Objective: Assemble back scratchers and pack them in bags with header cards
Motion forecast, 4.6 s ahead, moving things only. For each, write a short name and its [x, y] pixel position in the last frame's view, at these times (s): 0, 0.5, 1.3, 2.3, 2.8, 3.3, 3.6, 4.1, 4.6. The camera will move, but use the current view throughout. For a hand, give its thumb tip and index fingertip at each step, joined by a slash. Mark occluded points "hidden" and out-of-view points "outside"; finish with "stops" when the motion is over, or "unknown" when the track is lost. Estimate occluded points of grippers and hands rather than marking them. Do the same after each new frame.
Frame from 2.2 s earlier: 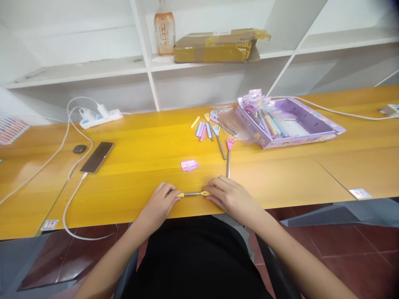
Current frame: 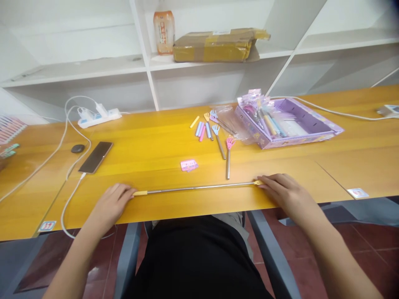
yellow telescopic back scratcher: [195, 188] [193, 190] [187, 195] [162, 136] [161, 140] [162, 137] [161, 134] [196, 130] [183, 147]
clear plastic bag: hidden hidden hidden hidden [232, 120] [160, 122] [143, 138] [140, 137] [120, 138]
left hand: [132, 195]/[135, 191] [159, 197]/[163, 193] [172, 197]/[175, 194] [163, 148]/[161, 147] [165, 148]/[164, 150] [168, 148]/[170, 152] [169, 150]/[172, 154] [169, 149]/[170, 153] [143, 136]/[145, 142]
right hand: [263, 186]/[254, 176] [231, 192]/[219, 185] [209, 195]/[208, 195] [240, 131]/[241, 133] [242, 131]/[243, 133] [182, 143]/[182, 145] [178, 142]/[177, 142] [194, 128]/[187, 131] [188, 152]/[186, 157]

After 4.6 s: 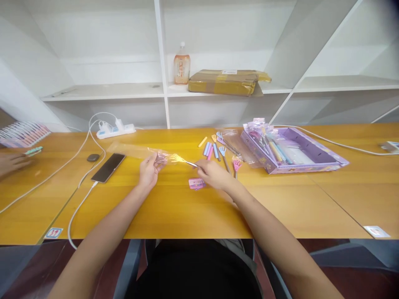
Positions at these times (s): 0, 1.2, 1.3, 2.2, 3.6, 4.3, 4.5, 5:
yellow telescopic back scratcher: [193, 165] [169, 160] [167, 160] [171, 161] [175, 183] [182, 220] [183, 225] [183, 226]
clear plastic bag: [137, 152] [149, 152] [158, 155] [169, 158] [174, 180] [182, 220] [183, 225] [184, 226]
pink header card: [196, 183] [196, 183] [196, 183] [196, 183] [196, 183] [197, 181] [196, 169] [190, 168]
left hand: [157, 151]/[158, 157] [160, 151]/[161, 156] [170, 157]/[171, 161] [183, 167]/[185, 171] [168, 157]/[170, 155] [180, 166]/[179, 179] [182, 167]/[181, 181] [185, 172]/[189, 173]
right hand: [198, 170]/[196, 175] [190, 173]/[188, 170] [188, 174]/[189, 167] [186, 177]/[187, 177] [185, 210]/[187, 206] [199, 181]/[201, 178] [197, 169]/[202, 170] [192, 168]/[194, 169]

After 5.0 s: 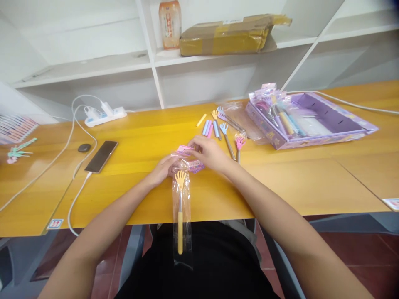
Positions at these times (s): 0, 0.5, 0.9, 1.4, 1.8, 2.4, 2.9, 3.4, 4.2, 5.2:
pink header card: [185, 150] [184, 150] [185, 151] [183, 157] [181, 155] [181, 156] [181, 155] [178, 153] [177, 157] [179, 157]
left hand: [179, 155]/[185, 156] [187, 164]/[188, 159] [188, 164]/[190, 160] [186, 161]/[189, 162] [185, 160]/[186, 159] [185, 159]/[187, 158] [182, 157]/[185, 156] [181, 154]/[184, 152] [181, 155]/[184, 153] [184, 160]/[188, 161]
right hand: [187, 150]/[189, 151] [187, 150]/[189, 151] [188, 151]/[190, 152] [185, 158]/[189, 156] [186, 151]/[188, 154] [186, 150]/[190, 155] [186, 149]/[192, 155] [185, 151]/[186, 154] [184, 159]/[177, 156] [186, 157]/[186, 158]

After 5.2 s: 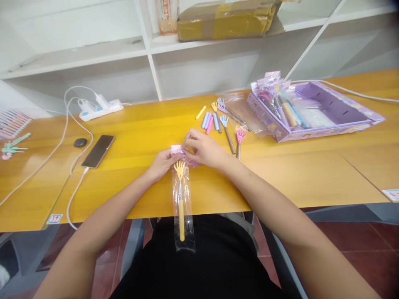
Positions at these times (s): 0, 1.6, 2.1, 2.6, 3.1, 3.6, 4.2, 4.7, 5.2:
yellow telescopic back scratcher: [181, 200] [186, 145] [222, 131] [256, 117] [288, 104] stops
clear plastic bag: [182, 200] [180, 140] [218, 126] [253, 113] [286, 101] stops
pink header card: [177, 151] [156, 112] [197, 100] [235, 87] [272, 75] stops
metal rod with pink claw: [239, 149] [239, 149] [239, 149] [239, 149] [239, 149] [241, 151] [250, 142] [236, 129] [227, 130]
pink handle grip: [209, 124] [209, 124] [209, 124] [209, 124] [209, 124] [209, 123] [195, 144] [186, 144] [189, 147]
left hand: [183, 154]/[186, 154] [154, 131]/[161, 135] [165, 137]/[171, 141] [169, 140]/[175, 145] [172, 143]/[176, 147] [209, 131]/[205, 131] [188, 149]/[184, 152] [178, 153]/[175, 154] [179, 155]/[177, 157]

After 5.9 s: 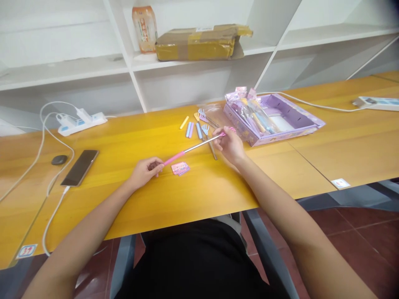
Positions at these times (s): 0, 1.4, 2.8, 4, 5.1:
metal rod with pink claw: [208, 141] [201, 140] [191, 152] [184, 157] [201, 165]
pink handle grip: [174, 158] [169, 155] [173, 160] [161, 165] [112, 182]
left hand: [165, 166]/[162, 167] [162, 160]/[159, 163] [167, 164]/[165, 165] [162, 166]/[163, 166] [110, 183]/[112, 181]
right hand: [224, 123]/[216, 135] [215, 123]/[210, 135] [198, 141]/[186, 149] [192, 154]/[192, 153] [270, 152]/[267, 149]

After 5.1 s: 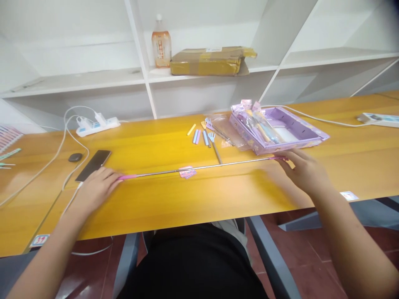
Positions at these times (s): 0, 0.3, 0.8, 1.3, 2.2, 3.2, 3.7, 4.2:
metal rod with pink claw: [209, 167] [209, 169] [204, 172] [201, 189] [199, 186] [204, 187] [202, 192] [196, 196]
pink handle grip: [126, 178] [126, 179] [143, 183] [185, 193] [143, 191] [123, 193] [166, 199] [178, 199]
left hand: [122, 180]/[122, 179] [123, 182]/[123, 180] [138, 185]/[137, 184] [179, 197]/[184, 192] [139, 192]/[139, 192] [120, 194]/[126, 191] [163, 201]/[166, 199] [177, 200]/[179, 196]
right hand: [276, 160]/[272, 157] [272, 163]/[272, 162] [254, 166]/[253, 166] [211, 186]/[208, 189] [244, 182]/[241, 184] [272, 183]/[264, 181] [229, 187]/[222, 188] [204, 198]/[200, 195]

